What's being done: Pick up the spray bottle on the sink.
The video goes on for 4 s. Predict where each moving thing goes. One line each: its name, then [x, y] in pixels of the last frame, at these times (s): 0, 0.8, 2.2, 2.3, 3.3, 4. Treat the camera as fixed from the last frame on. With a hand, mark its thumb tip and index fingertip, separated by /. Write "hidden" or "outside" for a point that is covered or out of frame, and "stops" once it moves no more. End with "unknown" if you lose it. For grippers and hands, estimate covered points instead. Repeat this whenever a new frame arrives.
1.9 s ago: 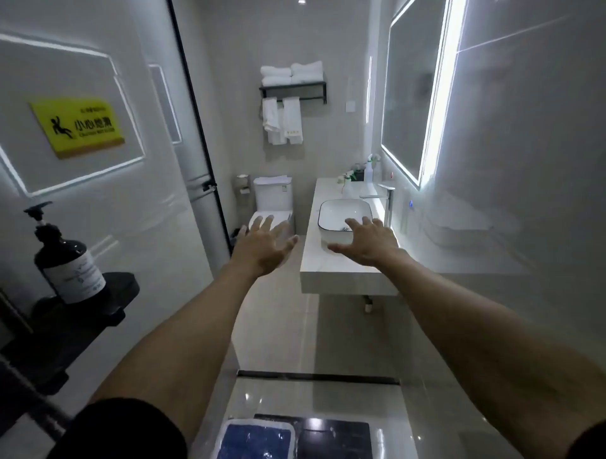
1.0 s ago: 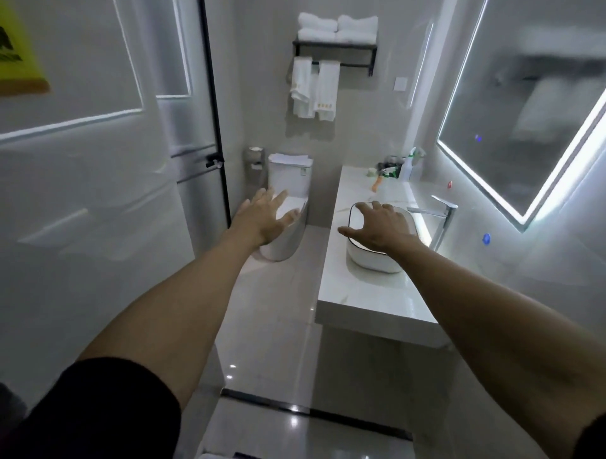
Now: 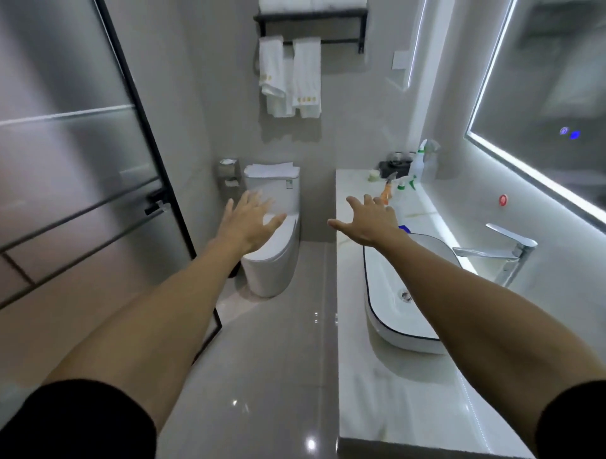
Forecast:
left hand: [281, 212]/[271, 195] [302, 157]/[298, 150] [420, 127]/[431, 121] [426, 130]/[436, 122] [389, 183]/[402, 179] [397, 207]/[405, 205]
right hand: [331, 219]/[351, 199] [332, 168]/[349, 162] [437, 137]/[465, 131] [440, 141]/[469, 136] [393, 169]/[416, 176] [398, 184]/[418, 187]

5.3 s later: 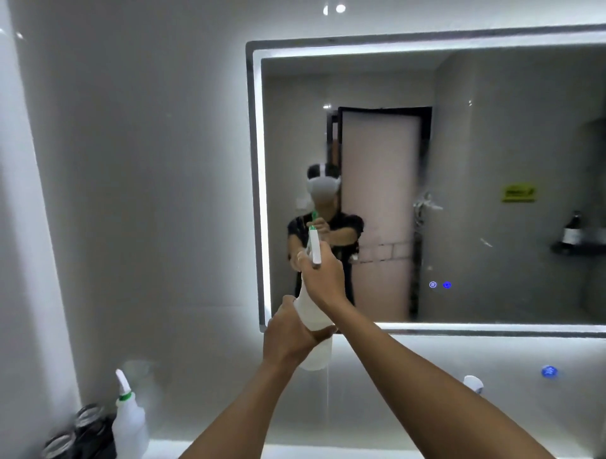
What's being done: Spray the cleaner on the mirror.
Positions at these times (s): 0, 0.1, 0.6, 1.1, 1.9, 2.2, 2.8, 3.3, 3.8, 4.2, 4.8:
white spray bottle with green nozzle: [314, 308] [317, 309] [314, 321] [316, 325] [388, 312] [393, 317] [432, 316] [456, 320] [473, 321] [513, 329] [557, 337]
left hand: [337, 325]/[301, 301] [341, 325]/[303, 301] [336, 338]/[298, 311] [339, 343]/[302, 316] [412, 337]/[375, 305] [414, 342]/[378, 313] [460, 344]/[418, 309] [481, 349]/[439, 313] [503, 351]/[456, 315] [546, 361]/[495, 323] [598, 373]/[534, 331]
right hand: [303, 250]/[305, 251] [302, 251]/[304, 256] [307, 262]/[308, 263] [309, 249]/[307, 264] [390, 253]/[392, 263] [399, 253]/[400, 267] [438, 247]/[435, 261] [463, 249]/[462, 266] [480, 244]/[479, 265] [524, 250]/[515, 269] [564, 254]/[557, 279]

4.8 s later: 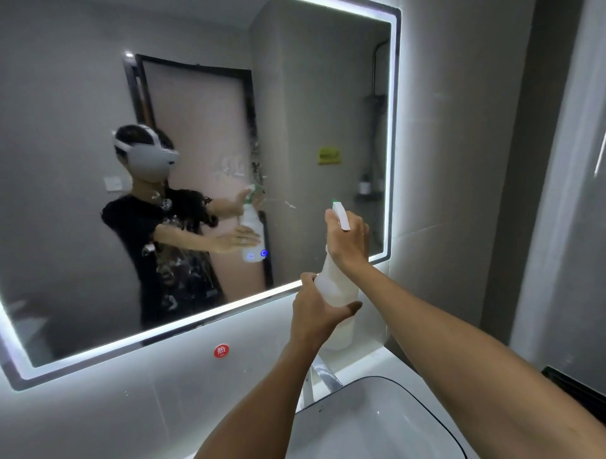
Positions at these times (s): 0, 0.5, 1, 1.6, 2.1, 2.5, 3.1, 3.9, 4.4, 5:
white spray bottle with green nozzle: [337, 283] [351, 302] [393, 277] [392, 281] [382, 319] [367, 322] [308, 332] [284, 346] [227, 378] [197, 392]
left hand: [362, 304]/[323, 282] [376, 326]/[336, 301] [418, 296]/[379, 274] [416, 298]/[379, 281] [404, 335]/[368, 316] [391, 338]/[354, 319] [333, 346]/[294, 328] [310, 354]/[268, 341] [258, 383]/[209, 375] [230, 393]/[178, 388]
right hand: [333, 208]/[332, 232] [354, 228]/[348, 246] [391, 216]/[386, 228] [389, 230]/[390, 240] [378, 261]/[374, 273] [363, 264]/[365, 274] [301, 274]/[305, 283] [267, 282]/[271, 297] [203, 307]/[205, 324] [168, 316]/[167, 328]

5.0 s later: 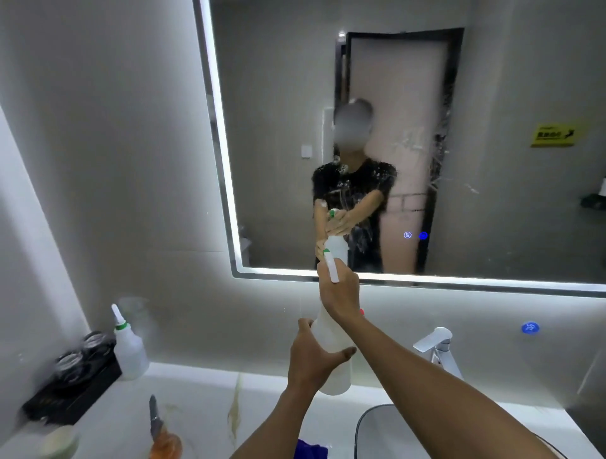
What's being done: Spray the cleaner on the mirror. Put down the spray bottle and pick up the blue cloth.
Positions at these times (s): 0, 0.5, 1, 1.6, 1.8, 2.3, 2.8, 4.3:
white spray bottle with green nozzle: [331, 331] [287, 338] [276, 345] [233, 368] [225, 396] [225, 435] [224, 437] [229, 429]
blue cloth: [311, 450] [311, 450] [311, 450] [311, 450] [311, 450] [311, 450] [311, 450] [296, 448]
left hand: [357, 347]/[319, 321] [311, 347]/[273, 323] [299, 355]/[264, 332] [253, 387]/[224, 362] [246, 408]/[219, 384] [246, 443]/[221, 423] [239, 450]/[220, 423] [286, 446]/[288, 436]
right hand: [325, 263]/[322, 271] [273, 268]/[271, 279] [263, 277]/[261, 289] [221, 318]/[226, 319] [221, 346]/[226, 347] [214, 391]/[229, 382] [209, 402]/[229, 384] [312, 449]/[308, 438]

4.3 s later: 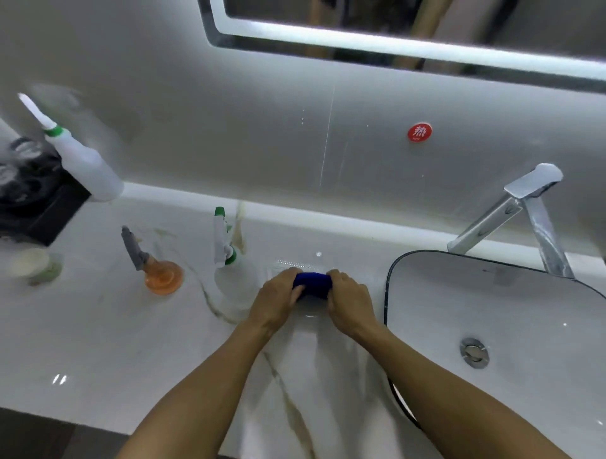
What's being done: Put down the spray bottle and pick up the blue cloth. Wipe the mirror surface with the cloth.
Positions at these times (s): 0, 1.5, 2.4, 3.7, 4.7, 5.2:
blue cloth: [312, 285] outside hidden outside outside outside
right hand: [333, 289]/[327, 278] outside outside outside outside outside

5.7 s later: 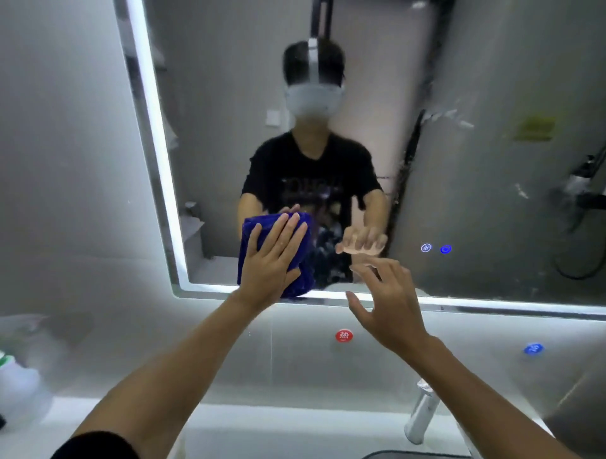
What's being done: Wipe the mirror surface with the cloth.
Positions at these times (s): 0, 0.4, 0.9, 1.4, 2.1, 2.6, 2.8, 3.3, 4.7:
blue cloth: [276, 255] [198, 89] [200, 252] [241, 198] [351, 142] [346, 289] [350, 268] [406, 41] [369, 179]
left hand: [292, 256]/[301, 221] [218, 93]/[213, 24] [214, 252]/[214, 215] [263, 199]/[263, 155] [378, 157]/[407, 106] [357, 307]/[391, 284] [366, 283]/[397, 261] [438, 48]/outside [390, 181]/[407, 133]
right hand: [353, 290]/[357, 269] [326, 242]/[332, 221] [296, 288]/[301, 266] [329, 276]/[331, 255] [433, 262]/[437, 243] [404, 324]/[406, 302] [421, 310]/[422, 291] [476, 232]/[479, 214] [398, 252]/[396, 228]

